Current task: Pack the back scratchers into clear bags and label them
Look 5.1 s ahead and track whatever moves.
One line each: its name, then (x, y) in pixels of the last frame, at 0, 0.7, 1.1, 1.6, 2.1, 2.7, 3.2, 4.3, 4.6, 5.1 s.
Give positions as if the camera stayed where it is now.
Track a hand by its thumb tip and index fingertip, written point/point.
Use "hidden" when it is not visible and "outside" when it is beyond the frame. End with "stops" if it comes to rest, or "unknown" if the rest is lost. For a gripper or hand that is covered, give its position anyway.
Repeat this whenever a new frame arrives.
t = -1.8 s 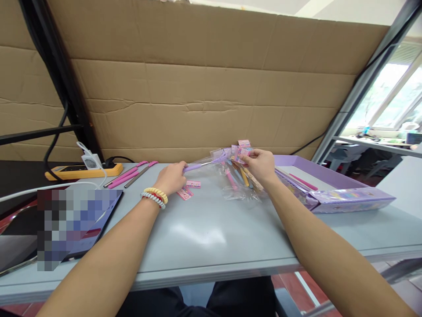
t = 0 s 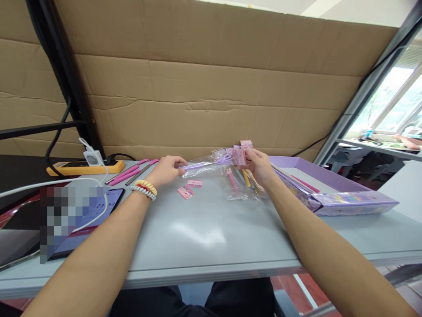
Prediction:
purple back scratcher: (204, 165) (207, 170) (208, 171) (208, 169) (208, 166) (210, 164) (226, 150) (207, 156) (204, 155) (210, 155)
clear bag with pink header: (216, 162) (217, 169) (216, 170) (215, 168) (218, 164) (218, 163) (235, 141) (203, 143) (198, 146) (205, 141)
left hand: (185, 171)/(188, 167) (191, 175)/(192, 173) (190, 176)/(193, 174) (190, 174)/(193, 171) (186, 172)/(189, 168) (187, 172)/(190, 168) (214, 170)/(211, 166) (218, 182)/(210, 184) (214, 179)/(210, 182) (216, 181)/(217, 187)
right hand: (246, 149)/(238, 155) (235, 165)/(244, 157) (228, 168)/(234, 162) (229, 165)/(232, 157) (244, 150)/(238, 155) (246, 148)/(242, 155) (220, 164)/(217, 165) (216, 175)/(218, 163) (221, 181)/(220, 180) (215, 188)/(226, 189)

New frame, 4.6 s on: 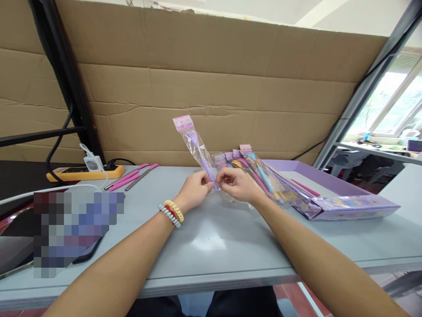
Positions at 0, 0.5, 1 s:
left hand: (214, 184)/(210, 187) (215, 186)/(216, 192) (223, 190)/(225, 191)
right hand: (220, 186)/(220, 185) (215, 193)/(225, 194) (219, 190)/(227, 191)

